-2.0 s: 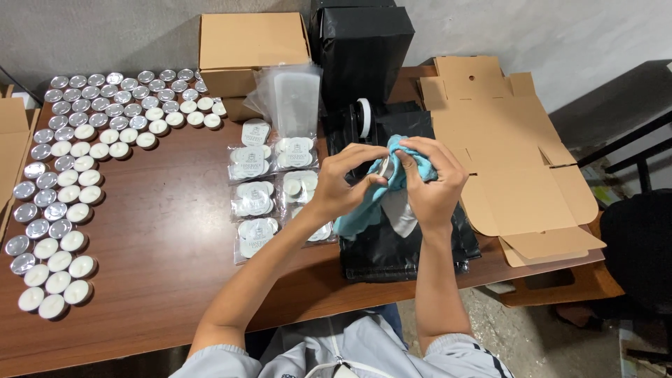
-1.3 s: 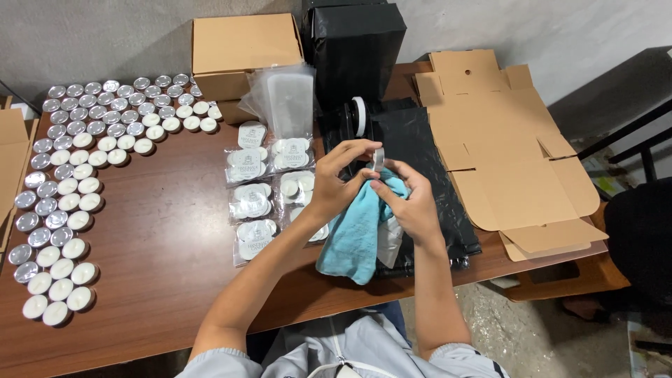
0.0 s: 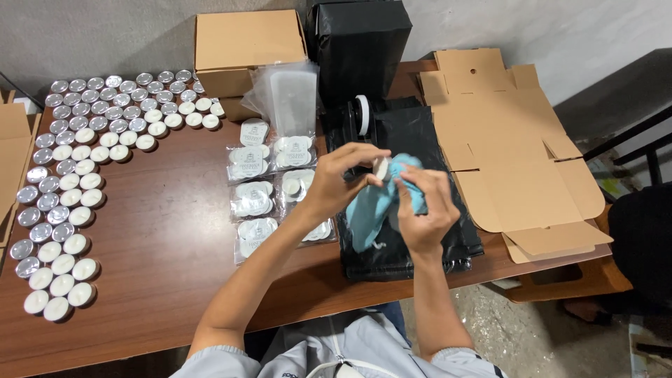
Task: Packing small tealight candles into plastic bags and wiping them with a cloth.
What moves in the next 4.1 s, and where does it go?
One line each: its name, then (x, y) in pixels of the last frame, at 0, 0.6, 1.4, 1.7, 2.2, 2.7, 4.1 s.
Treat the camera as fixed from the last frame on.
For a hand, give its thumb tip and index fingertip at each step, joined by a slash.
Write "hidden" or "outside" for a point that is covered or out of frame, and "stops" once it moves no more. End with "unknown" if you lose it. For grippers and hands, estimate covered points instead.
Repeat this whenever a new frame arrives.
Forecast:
white tealight candle: (381, 168) (381, 170) (374, 161) (373, 157) (371, 159) (371, 160) (366, 156)
left hand: (387, 176)/(388, 150) (391, 190)/(389, 149) (380, 174)/(377, 142) (374, 169)/(372, 138) (373, 172)/(369, 138) (379, 176)/(373, 136) (375, 176)/(363, 143)
right hand: (395, 174)/(401, 173) (394, 171)/(395, 171) (380, 168)/(387, 164) (380, 163)/(385, 161) (379, 165)/(385, 162) (378, 169)/(386, 164) (375, 167)/(379, 163)

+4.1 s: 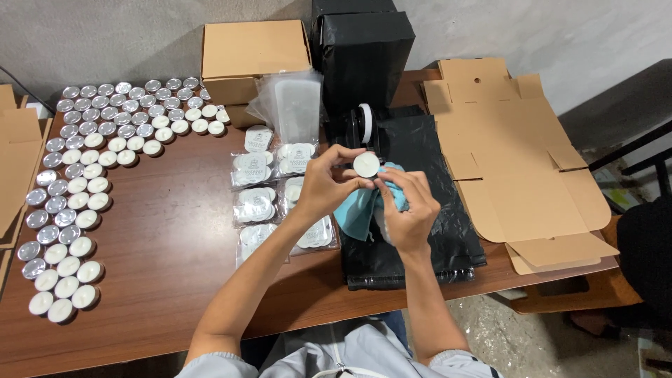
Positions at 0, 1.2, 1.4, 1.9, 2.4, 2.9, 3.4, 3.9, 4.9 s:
white tealight candle: (366, 165) (370, 166) (365, 168) (359, 162) (358, 161) (365, 161) (363, 162) (295, 182) (320, 249)
turquoise and white cloth: (372, 206) (372, 205) (370, 206) (367, 202) (368, 198) (368, 187) (370, 187) (420, 183) (415, 184)
left hand: (376, 185)/(364, 152) (370, 178)/(366, 155) (370, 181)/(369, 141) (364, 180)/(360, 148) (370, 177)/(359, 149) (365, 170)/(369, 152) (370, 175)/(374, 153) (302, 196)/(294, 169) (289, 253)/(291, 235)
right hand: (375, 176)/(379, 172) (378, 172)/(382, 169) (374, 174)/(377, 171) (367, 164)/(370, 161) (371, 164)/(384, 153) (362, 175)/(364, 171) (364, 185)/(363, 182) (398, 172)/(421, 153) (323, 259)/(320, 248)

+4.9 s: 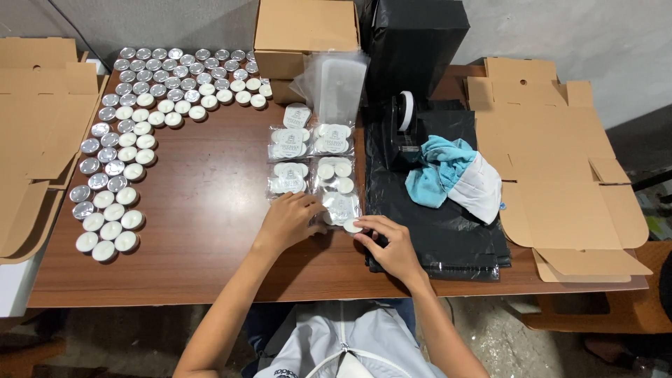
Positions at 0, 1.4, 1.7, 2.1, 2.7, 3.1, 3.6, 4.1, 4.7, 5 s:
white tealight candle: (353, 226) (340, 211) (336, 199) (329, 189) (324, 186) stops
left hand: (317, 229)/(321, 211) (332, 214)/(334, 211) (332, 214)/(332, 212) (333, 215)/(332, 210) (325, 213)/(324, 209) (309, 197)/(304, 194) (245, 142)/(252, 153) stops
right hand: (354, 236)/(352, 225) (344, 221)/(345, 215) (337, 223)/(341, 213) (337, 223)/(337, 201) (339, 217)/(347, 218) (327, 209)/(326, 190) (296, 115)/(304, 116) (284, 123)/(293, 112) (291, 112)/(290, 115) (293, 108)/(294, 112)

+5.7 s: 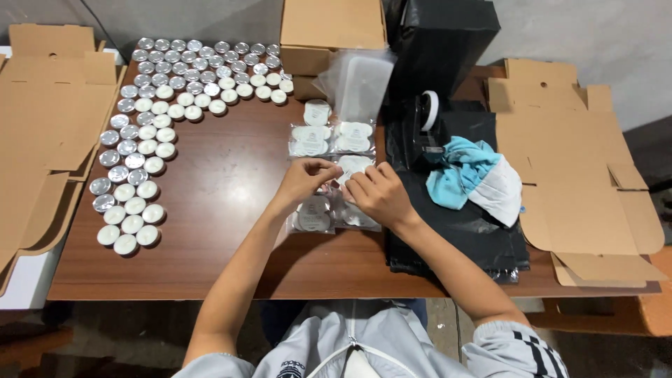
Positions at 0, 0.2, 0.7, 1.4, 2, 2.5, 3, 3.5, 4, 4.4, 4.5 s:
white printed label card: (354, 171) (358, 195) (379, 232) (376, 235) (365, 228) (364, 202) (360, 187) (360, 187) (359, 183) stops
left hand: (339, 171)/(339, 170) (350, 180)/(352, 179) (336, 219)/(345, 208) (345, 218)/(341, 216) (350, 208)/(349, 206) (353, 208)/(354, 206) (354, 209)/(354, 204) (354, 212)/(355, 206) stops
right hand: (344, 183)/(354, 185) (370, 202)/(368, 199) (389, 242)/(390, 237) (385, 244)/(387, 242) (378, 235)/(377, 235) (376, 212)/(370, 214) (361, 211)/(374, 184) (362, 206)/(367, 183) (379, 200)/(363, 186) (367, 195)/(365, 185) (363, 203)/(371, 183)

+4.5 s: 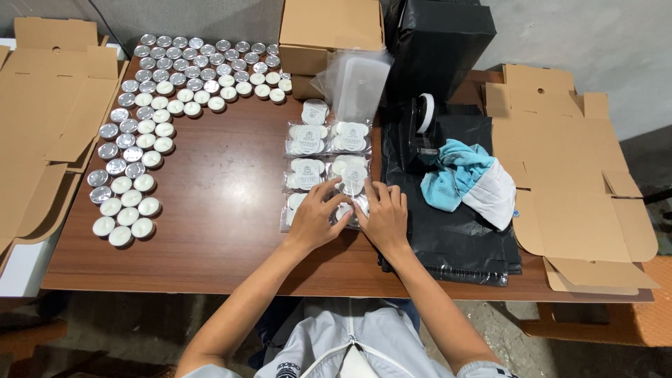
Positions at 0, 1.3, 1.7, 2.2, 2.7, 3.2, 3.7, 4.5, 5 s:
left hand: (351, 211)/(350, 202) (351, 210)/(348, 207) (343, 205)/(344, 201) (339, 203)/(341, 201) (337, 206)/(337, 200) (339, 206)/(340, 202) (338, 206)/(340, 202) (336, 211)/(334, 207) (325, 200)/(324, 199)
right hand: (357, 202)/(365, 182) (360, 196)/(357, 187) (354, 197)/(356, 193) (345, 209)/(346, 206) (347, 206)/(344, 196) (347, 209)/(351, 190) (344, 210)/(347, 186) (376, 210)/(366, 194) (375, 200)/(368, 198)

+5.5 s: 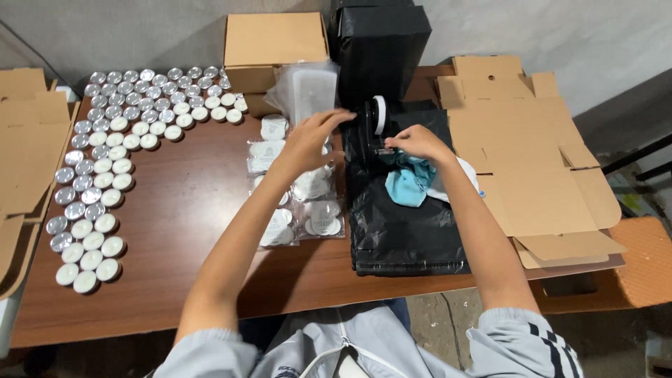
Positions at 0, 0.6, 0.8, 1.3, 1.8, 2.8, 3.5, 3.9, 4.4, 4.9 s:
strip of clear tape: hidden hidden hidden (383, 150) (389, 153) (383, 164) (356, 187) hidden hidden hidden
left hand: (342, 154)/(352, 115) (377, 163)/(389, 99) (378, 162)/(390, 99) (377, 164)/(389, 108) (379, 160)/(386, 142) (372, 162)/(374, 153) (293, 184)/(311, 172) (293, 221)/(299, 212) (294, 209)/(296, 206) (299, 179)/(297, 175)
right hand: (381, 141)/(390, 148) (384, 137)/(388, 141) (388, 140)/(388, 141) (387, 154)/(397, 147) (387, 159)/(397, 150) (382, 167)/(382, 169) (357, 195)/(354, 181) (342, 206)/(338, 177) (336, 200)/(339, 184) (348, 186)/(362, 139)

